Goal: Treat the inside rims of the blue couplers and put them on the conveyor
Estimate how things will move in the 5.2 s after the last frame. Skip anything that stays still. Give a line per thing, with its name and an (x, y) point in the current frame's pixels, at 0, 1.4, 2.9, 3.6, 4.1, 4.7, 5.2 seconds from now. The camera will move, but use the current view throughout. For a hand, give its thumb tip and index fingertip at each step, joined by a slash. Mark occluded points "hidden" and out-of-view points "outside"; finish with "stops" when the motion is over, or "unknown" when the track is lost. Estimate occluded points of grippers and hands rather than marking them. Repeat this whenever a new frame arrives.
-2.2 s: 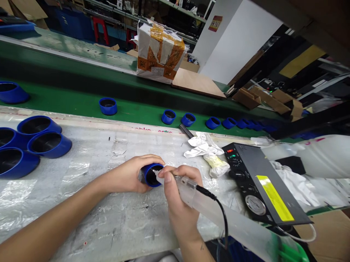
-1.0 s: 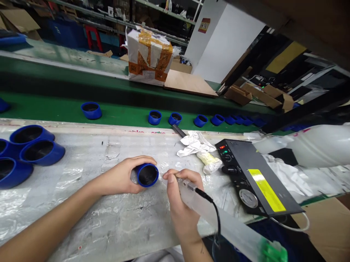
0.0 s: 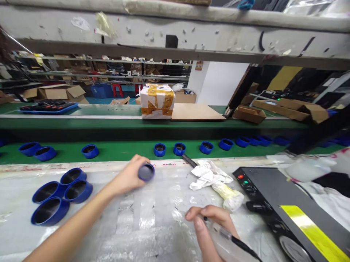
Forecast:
clear glue syringe dispenser: hidden outside (222, 252) (232, 244) (241, 253) (258, 254) (241, 250)
blue coupler: (146, 172) (166, 206) (161, 207) (161, 207) (160, 208) (137, 169) (108, 157)
left hand: (141, 179)/(148, 167) (163, 219)/(173, 197) (164, 218)/(173, 201) (162, 220)/(175, 200) (161, 219)/(174, 200) (144, 171)/(137, 159) (140, 149)/(131, 138)

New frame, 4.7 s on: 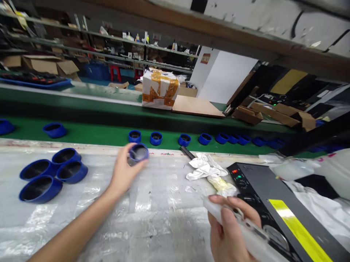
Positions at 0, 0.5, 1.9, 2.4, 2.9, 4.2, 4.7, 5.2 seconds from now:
clear glue syringe dispenser: (254, 239) (239, 236) (239, 261) outside (228, 256) (231, 245) (240, 252) outside
blue coupler: (138, 154) (77, 134) stops
blue coupler: (135, 137) (135, 137) (164, 195) (164, 197) (162, 197) (162, 197) (164, 197) (166, 197)
left hand: (142, 158)/(135, 145) (138, 136)/(129, 123) (165, 204)/(172, 187) (163, 207)/(174, 190) (167, 211)/(174, 191) (164, 208)/(176, 193) stops
right hand: (217, 203)/(221, 199) (207, 207)/(205, 205) (183, 211)/(187, 214) (177, 216)/(183, 221) (171, 213)/(176, 215) (174, 195)/(180, 196) (181, 196)/(187, 197) (185, 203)/(190, 204)

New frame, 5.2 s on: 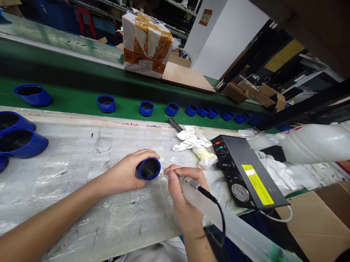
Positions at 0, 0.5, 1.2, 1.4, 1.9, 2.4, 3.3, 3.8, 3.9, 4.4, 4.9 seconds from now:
clear glue syringe dispenser: (229, 222) (233, 222) (238, 203) (236, 207) (221, 204) (217, 212) (206, 219) (198, 217) (197, 215) (201, 205) (206, 203)
blue coupler: (149, 169) (143, 165) (75, 84) (65, 86) stops
blue coupler: (107, 103) (107, 103) (107, 103) (103, 85) (147, 158) (145, 160) (144, 163) stops
left hand: (149, 177)/(161, 162) (148, 169)/(153, 152) (104, 109)/(99, 90) (112, 106)/(107, 94) (145, 167)/(156, 152) (149, 168)/(157, 154) (149, 172)/(157, 158) (150, 174)/(157, 159) (149, 173)/(157, 159) (145, 173)/(157, 158) (144, 174)/(157, 162)
right hand: (170, 173)/(175, 173) (180, 178)/(187, 175) (205, 174)/(203, 171) (203, 173)/(201, 171) (173, 165)/(178, 167) (168, 170)/(171, 173) (156, 179)/(158, 182) (148, 175)/(151, 177) (147, 174)/(150, 175) (146, 167)/(149, 169) (151, 163)/(156, 163)

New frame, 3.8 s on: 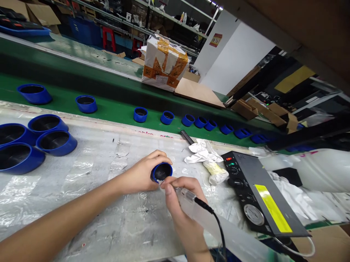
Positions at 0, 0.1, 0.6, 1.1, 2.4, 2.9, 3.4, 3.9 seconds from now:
clear glue syringe dispenser: (221, 231) (221, 229) (225, 219) (230, 218) (235, 219) (239, 223) (234, 233) (231, 241)
right hand: (168, 184)/(173, 187) (167, 183)/(172, 185) (167, 176)/(172, 178) (171, 172)/(177, 174) (178, 170)/(185, 173) (184, 173)/(191, 175) (183, 180)/(190, 183) (180, 186)/(185, 190)

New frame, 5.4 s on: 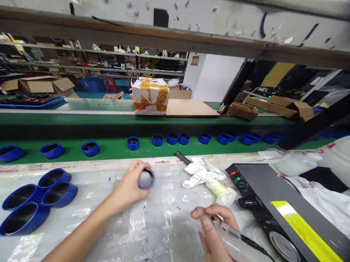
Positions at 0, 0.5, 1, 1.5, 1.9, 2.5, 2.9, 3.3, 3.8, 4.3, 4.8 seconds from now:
clear glue syringe dispenser: (243, 246) (236, 261) outside outside outside outside (223, 258) (225, 256) (231, 256) outside outside
blue coupler: (145, 178) (154, 206) (152, 209) (149, 211) (145, 213) (143, 215) (143, 214) (143, 214) (145, 213) (145, 216) (143, 214)
left hand: (142, 184)/(149, 167) (156, 215)/(166, 197) (157, 216)/(166, 199) (161, 216)/(165, 199) (162, 218)/(166, 201) (159, 217)/(167, 204) (159, 217)/(167, 204) (157, 218)/(168, 205) (155, 219)/(169, 204) (155, 220)/(168, 204) (153, 211)/(163, 191)
right hand: (203, 211)/(204, 214) (180, 210)/(183, 212) (177, 218)/(179, 222) (171, 227)/(173, 232) (166, 227)/(168, 229) (160, 216)/(163, 218) (162, 209)/(166, 211) (165, 205)/(170, 207) (172, 201)/(177, 205) (177, 207)/(181, 210) (179, 215)/(183, 216)

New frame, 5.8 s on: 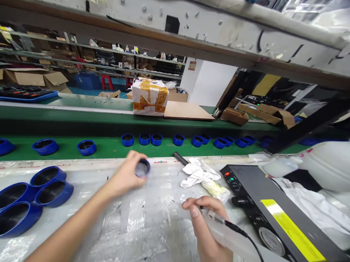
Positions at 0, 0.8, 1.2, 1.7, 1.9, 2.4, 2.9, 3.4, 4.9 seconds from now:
clear glue syringe dispenser: (238, 239) (238, 256) outside outside outside (222, 249) (222, 243) (226, 241) outside
blue coupler: (142, 168) (157, 207) (155, 212) (150, 214) (149, 214) (147, 212) (143, 212) (144, 212) (144, 188)
left hand: (142, 175)/(146, 159) (164, 217)/(172, 198) (164, 218)/(171, 200) (161, 221)/(171, 202) (160, 224)/(171, 202) (159, 225)/(172, 203) (162, 224)/(172, 204) (161, 224)/(173, 204) (149, 189)/(149, 171)
right hand: (194, 201)/(197, 205) (182, 208)/(186, 211) (181, 216)/(185, 220) (174, 222)/(177, 227) (170, 220)/(174, 226) (165, 212)/(168, 216) (165, 206)/(169, 208) (169, 200)/(175, 202) (198, 211)/(204, 206)

